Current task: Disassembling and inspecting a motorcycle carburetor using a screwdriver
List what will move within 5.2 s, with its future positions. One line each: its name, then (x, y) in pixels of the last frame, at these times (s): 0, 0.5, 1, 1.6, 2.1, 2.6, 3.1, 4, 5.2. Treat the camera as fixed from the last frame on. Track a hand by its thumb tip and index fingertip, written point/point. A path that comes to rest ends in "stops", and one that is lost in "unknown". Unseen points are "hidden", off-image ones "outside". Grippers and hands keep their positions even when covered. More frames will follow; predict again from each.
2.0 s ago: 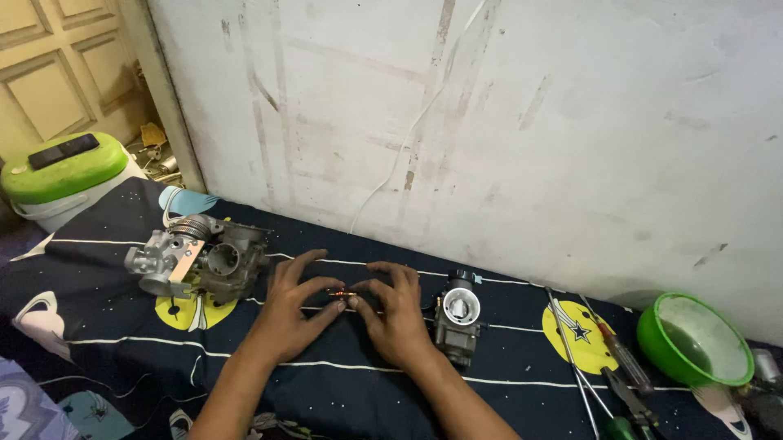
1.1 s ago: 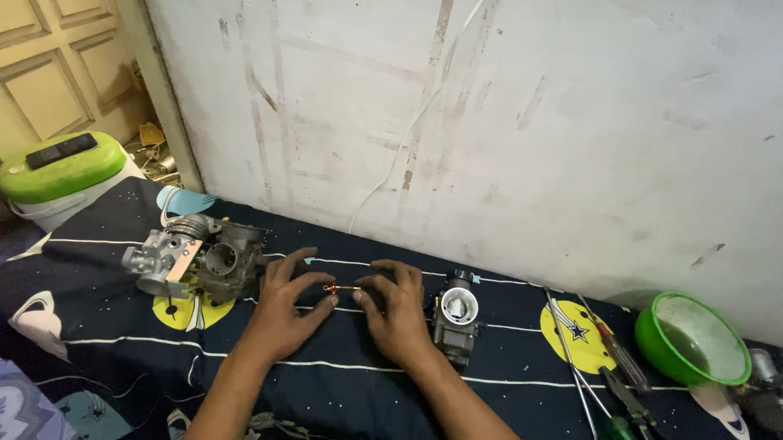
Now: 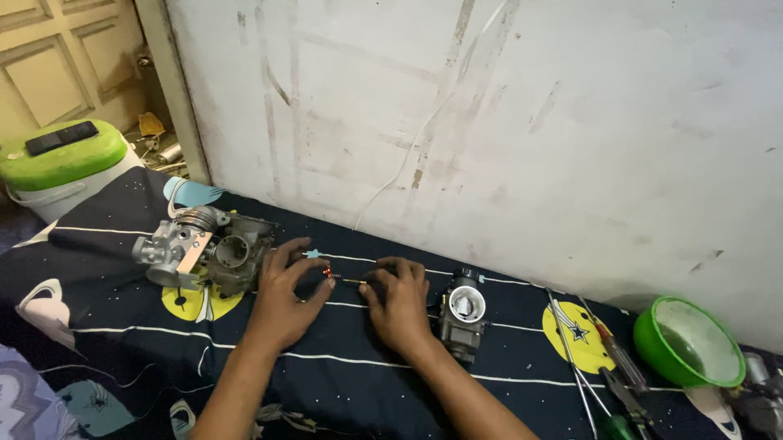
small coil spring: (354, 281) (345, 266) (337, 264) stops
right hand: (362, 288)/(366, 283) (353, 275)/(357, 268) (349, 276)/(354, 269) (351, 280)/(355, 275) (348, 282)/(353, 277) (350, 284)/(353, 282) (349, 284)/(352, 279) (347, 280)/(347, 273) (347, 297)/(353, 286)

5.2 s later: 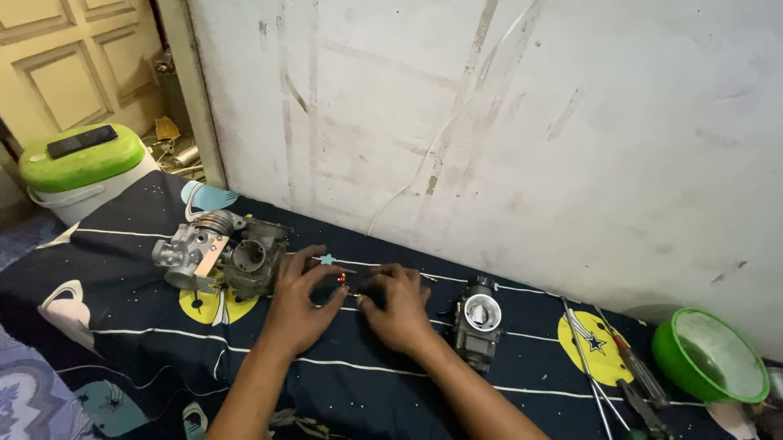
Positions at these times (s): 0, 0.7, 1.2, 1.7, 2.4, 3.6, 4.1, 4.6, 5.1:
brass adjusting screw with red knob: (343, 281) (354, 289) (368, 285) (364, 291) stops
left hand: (343, 290)/(344, 273) (346, 305)/(355, 284) (344, 293)/(348, 273) (344, 290)/(344, 274) (344, 291)/(345, 275) (344, 289)/(344, 273) (350, 293)/(346, 276) (413, 332)/(406, 283) (489, 377)/(494, 282)
right hand: (359, 303)/(366, 292) (352, 292)/(357, 287) (369, 292)/(374, 280) (367, 298)/(374, 282) (368, 297)/(370, 282) (367, 314)/(375, 275) (404, 378)/(406, 328) (493, 352)/(493, 320) (522, 331)/(515, 314)

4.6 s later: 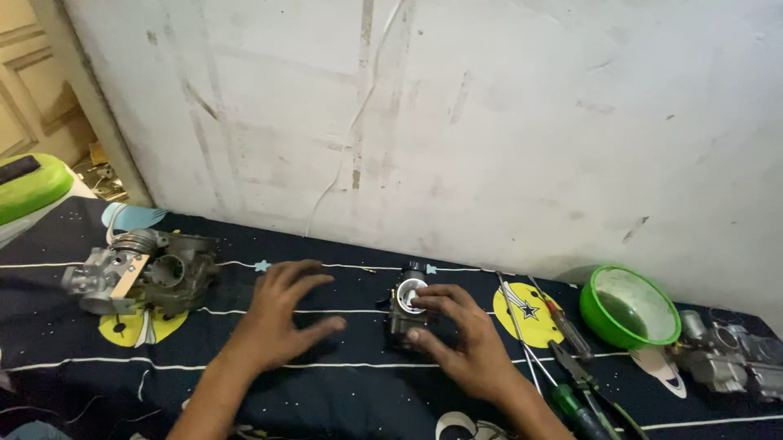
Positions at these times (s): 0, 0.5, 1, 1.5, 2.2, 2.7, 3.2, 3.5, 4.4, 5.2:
left hand: (342, 327)/(333, 280) (417, 359)/(418, 268) (410, 365)/(403, 277) (410, 368)/(401, 288) (409, 367)/(406, 278) (410, 357)/(401, 280) (411, 355)/(393, 284) (411, 356)/(391, 283) (418, 351)/(398, 287) (426, 354)/(418, 287)
right hand: (411, 334)/(410, 303) (447, 311)/(441, 295) (441, 320)/(439, 309) (439, 322)/(439, 312) (441, 320)/(442, 314) (447, 315)/(446, 306) (451, 315)/(451, 306) (450, 313)/(450, 302) (454, 313)/(450, 300) (450, 312)/(450, 312)

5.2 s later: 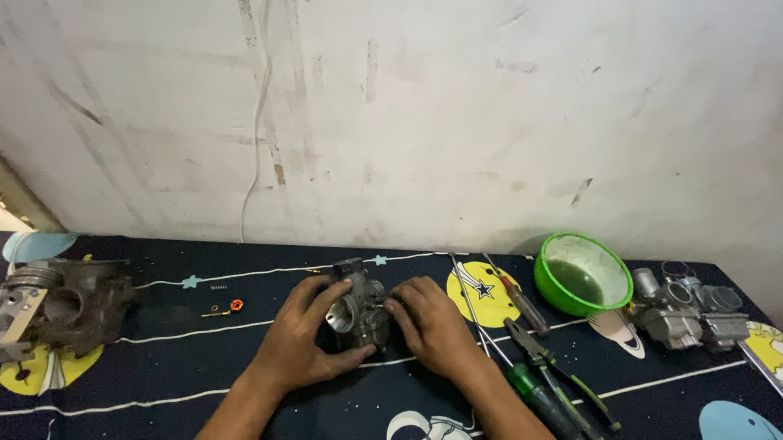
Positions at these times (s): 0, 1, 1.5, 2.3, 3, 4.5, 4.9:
small grey carburetor with silver intake: (357, 308) (355, 314) (356, 314) (355, 314) (359, 316) (375, 315) (375, 316)
left hand: (370, 352)/(350, 283) (363, 357)/(351, 285) (365, 357)/(352, 286) (364, 360)/(351, 286) (370, 368)/(353, 271) (392, 366)/(383, 276) (391, 377)/(383, 277)
right hand: (388, 304)/(390, 304) (385, 316)/(388, 302) (383, 311)/(392, 311) (385, 310)/(389, 312) (390, 310)/(398, 310) (501, 296)/(493, 274) (517, 301)/(506, 280)

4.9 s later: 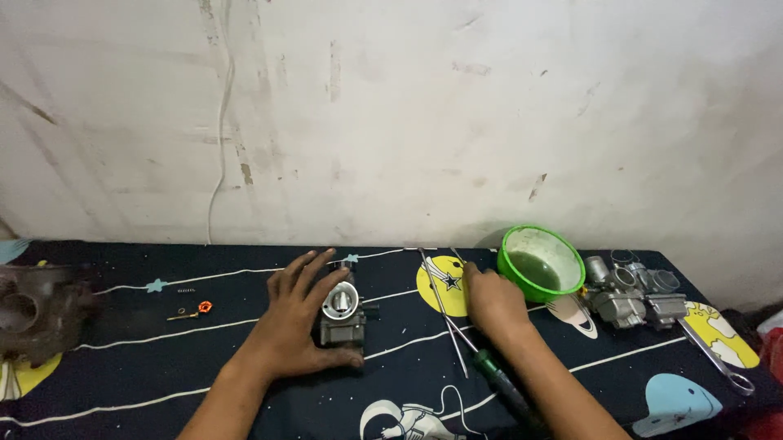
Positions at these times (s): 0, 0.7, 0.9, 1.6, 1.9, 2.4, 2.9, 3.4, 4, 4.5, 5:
left hand: (361, 369)/(350, 273) (339, 338)/(319, 260) (278, 267)/(257, 251) (274, 283)/(275, 267) (277, 285)/(276, 268) (274, 280)/(284, 268) (289, 278)/(280, 266) (421, 316)/(413, 305) (586, 366)/(580, 355) (653, 391)/(647, 377) (653, 387)/(648, 377)
right hand: (481, 293)/(471, 274) (473, 290)/(471, 279) (475, 298)/(466, 272) (402, 333)/(404, 327) (402, 336)/(410, 335) (404, 341)/(405, 324) (405, 333)/(410, 324) (453, 322)/(457, 317) (614, 362)/(614, 354) (670, 392)/(670, 376) (672, 394)/(667, 380)

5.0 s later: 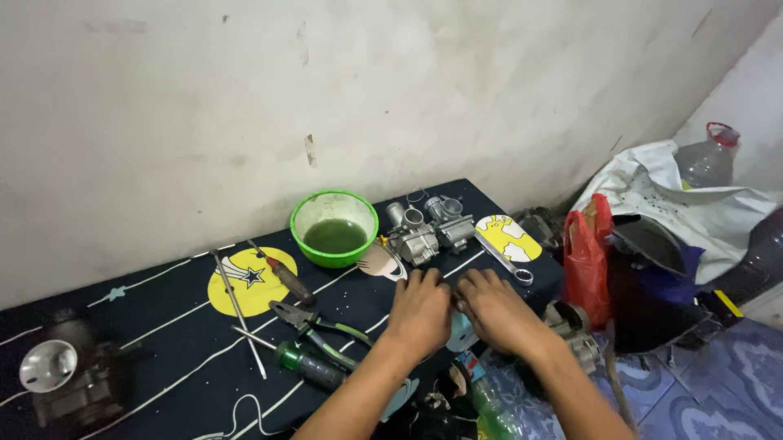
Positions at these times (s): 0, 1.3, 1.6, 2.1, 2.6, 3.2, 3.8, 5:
small grey carburetor with silver intake: (70, 373) (70, 373) (70, 373) (69, 378) (76, 370) (61, 367) (55, 349) (76, 346)
left hand: (443, 310)/(443, 300) (176, 312)/(170, 287) (83, 363)/(68, 330) (116, 432)/(48, 330) (124, 424)/(49, 329) (118, 420)/(21, 343) (90, 390)/(9, 360) (97, 392)/(23, 338)
right hand: (464, 307)/(462, 295) (215, 338)/(223, 319) (137, 371)/(145, 348) (125, 367)/(142, 350) (135, 358)/(136, 336) (117, 350)/(122, 337) (118, 350)/(111, 332) (178, 310)/(185, 280)

